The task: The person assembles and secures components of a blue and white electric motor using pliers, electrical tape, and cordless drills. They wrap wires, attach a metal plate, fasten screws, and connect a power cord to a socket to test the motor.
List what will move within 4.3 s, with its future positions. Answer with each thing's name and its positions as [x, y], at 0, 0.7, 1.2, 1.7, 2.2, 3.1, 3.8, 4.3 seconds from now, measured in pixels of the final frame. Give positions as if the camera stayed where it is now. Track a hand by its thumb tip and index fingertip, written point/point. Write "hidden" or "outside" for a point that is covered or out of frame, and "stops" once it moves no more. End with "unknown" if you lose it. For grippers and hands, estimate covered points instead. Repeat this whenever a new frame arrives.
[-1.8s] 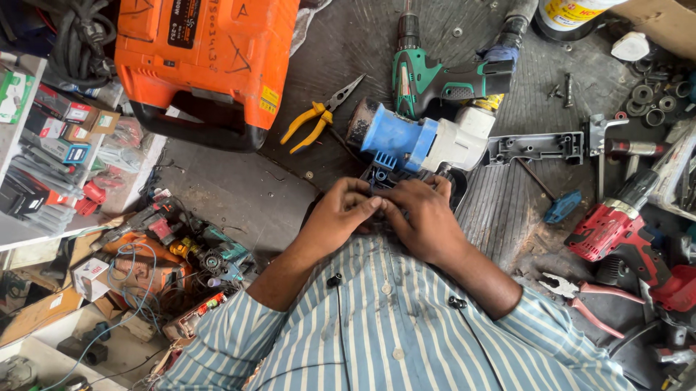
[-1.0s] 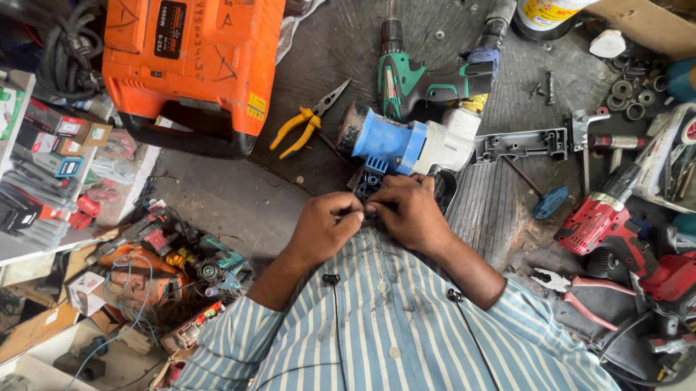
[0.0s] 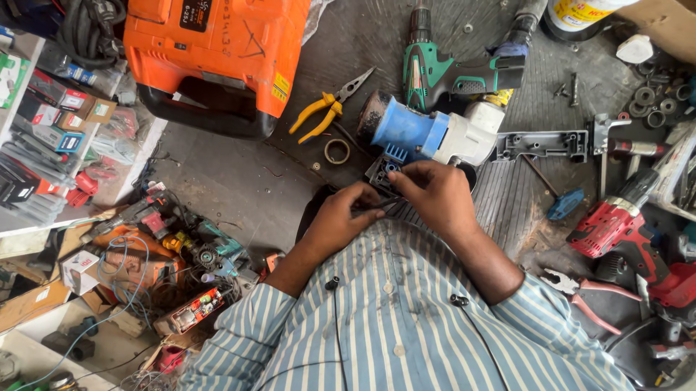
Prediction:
black power cord: [385, 202] [383, 188] [386, 187] [388, 188] [384, 182] [376, 183] [375, 176] hidden
left hand: [382, 216]/[375, 202] [373, 202]/[385, 174] [374, 204]/[386, 167] [373, 198]/[384, 174] [377, 181]/[377, 172] [367, 187]/[366, 176] [369, 180]/[372, 158] [366, 177]/[355, 169]
right hand: [394, 178]/[406, 180] [401, 192]/[403, 183] [408, 201]/[404, 188] [410, 194]/[406, 182] [405, 204]/[405, 185] [445, 218]/[442, 205] [393, 211]/[392, 186] [395, 208]/[384, 182]

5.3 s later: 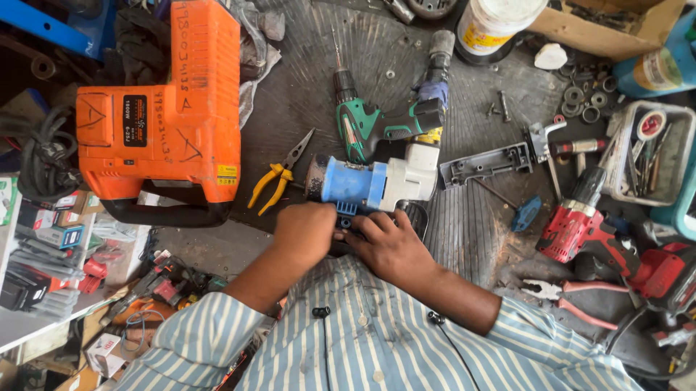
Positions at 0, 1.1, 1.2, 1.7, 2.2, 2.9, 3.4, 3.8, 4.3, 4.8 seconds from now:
green cordless drill: [370, 124] [356, 71] [358, 71] [341, 96] stops
small metal clamp plate: hidden hidden hidden hidden [339, 243] [356, 260] [357, 259] [357, 260] [354, 258] [335, 234]
left hand: [338, 226]/[325, 219] [397, 133]/[397, 128] [391, 134]/[392, 132] [330, 177]/[335, 163] [335, 250]/[336, 232] [357, 268]/[351, 241] [358, 269]/[352, 242] [356, 268]/[344, 227] [350, 262]/[345, 232] [336, 243]/[328, 221]
right hand: [362, 253]/[341, 233] [396, 85]/[389, 59] [407, 74]/[407, 56] [403, 147]/[401, 145] [392, 126]/[392, 120] [379, 251]/[376, 249] [373, 252]/[370, 246] [368, 259]/[368, 250] [357, 266]/[370, 253] [349, 250]/[348, 223]

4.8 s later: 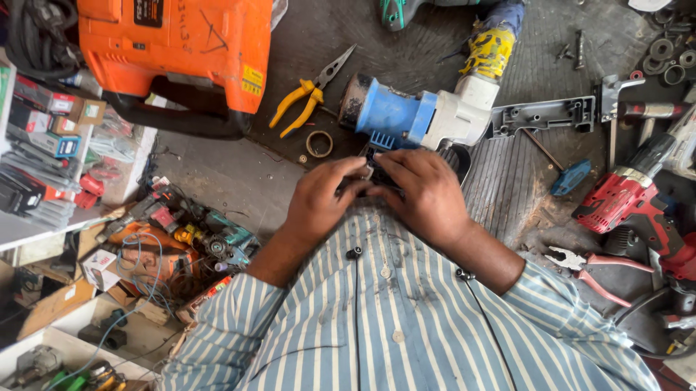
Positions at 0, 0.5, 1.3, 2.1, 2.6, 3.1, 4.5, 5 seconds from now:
green cordless drill: [400, 11] [400, 11] [400, 11] [400, 11] outside [244, 130] [253, 240] [249, 243]
small metal clamp plate: [365, 174] [361, 204] [361, 211] [461, 150] [471, 158] [440, 173] [414, 209] [408, 207]
left hand: [364, 184]/[360, 158] [351, 205]/[349, 190] [352, 207]/[356, 206] [459, 29]/outside [345, 10]/outside [267, 165]/[270, 127] [266, 265]/[269, 211] [262, 268]/[262, 212]
right hand: [378, 193]/[383, 163] [371, 215]/[374, 194] [367, 219]/[366, 203] [461, 165]/[475, 145] [470, 169]/[480, 152] [440, 185]/[445, 168] [417, 216]/[414, 203] [414, 210]/[407, 202]

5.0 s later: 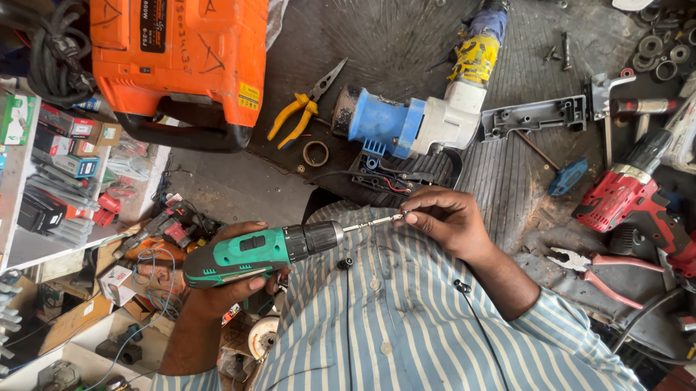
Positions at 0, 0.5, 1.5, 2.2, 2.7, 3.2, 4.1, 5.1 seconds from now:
green cordless drill: [248, 255] [250, 254] [241, 245] [345, 87] [344, 49] stops
small metal clamp plate: [405, 215] [402, 216] [395, 199] [402, 169] [390, 191] [376, 197] hidden hidden
black power cord: [336, 173] [336, 173] [336, 173] [336, 173] hidden hidden [357, 169] hidden
left hand: [261, 280]/[261, 225] [263, 279]/[262, 224] [259, 271]/[253, 217] [327, 109]/[344, 67] [377, 204]/[379, 180] [368, 215]/[369, 200] [349, 182]/[350, 175] [336, 179]/[342, 144]
right hand: [411, 218]/[403, 210] [410, 220]/[401, 211] [401, 213]/[393, 198] [407, 177]/[405, 156] [392, 200]/[398, 182] [380, 200]/[376, 195] [405, 180]/[409, 168] [361, 193]/[365, 175]

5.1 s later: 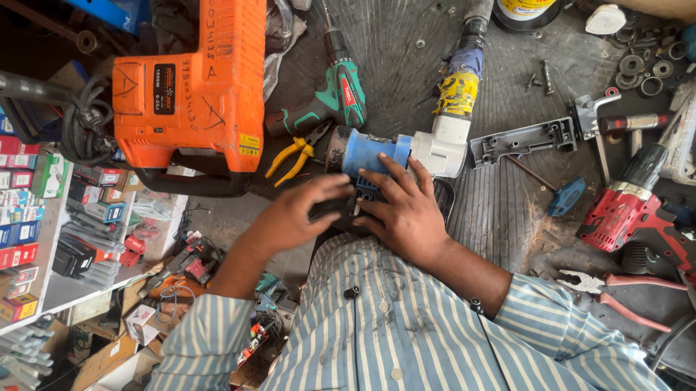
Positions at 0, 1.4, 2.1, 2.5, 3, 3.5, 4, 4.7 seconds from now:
green cordless drill: [334, 98] [253, 261] [260, 260] [297, 248] [286, 254] [286, 258] [311, 245] [260, 186]
left hand: [337, 213]/[340, 180] [251, 291]/[250, 233] [258, 291]/[259, 230] [287, 289]/[305, 212] [276, 295]/[292, 218] [276, 293]/[291, 219] [299, 273]/[326, 209] [273, 223]/[272, 158]
right hand: [362, 225]/[364, 207] [357, 224]/[364, 209] [354, 226]/[362, 213] [354, 227]/[364, 213] [351, 227]/[358, 172] [354, 221]/[363, 166] [352, 230]/[362, 168] [367, 234]/[372, 191]

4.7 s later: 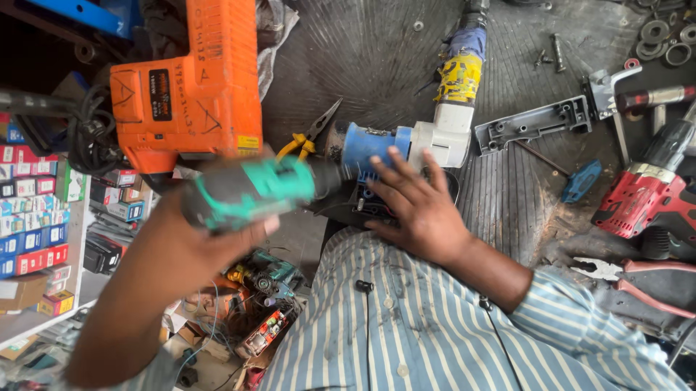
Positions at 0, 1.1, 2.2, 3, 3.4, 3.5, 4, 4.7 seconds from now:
green cordless drill: [256, 190] [330, 88] stops
grey plastic handle cover: [533, 124] [533, 124] [533, 125] [451, 256] [548, 205] [524, 204] [413, 234] [424, 238]
black power cord: [339, 205] [360, 195] hidden [337, 198] hidden hidden hidden hidden
left hand: [273, 225]/[268, 160] [368, 196]/[360, 194] [372, 213]/[372, 192] [405, 265]/[400, 232] [392, 225]/[393, 201] [389, 222]/[388, 201] [386, 221]/[390, 197] [393, 221]/[392, 203]
right hand: [373, 227]/[376, 184] [400, 216]/[412, 198] [540, 136]/[521, 95] [502, 265]/[485, 236] [543, 178]/[536, 172] [502, 206]/[506, 182] [424, 253]/[412, 209] [427, 255]/[407, 206]

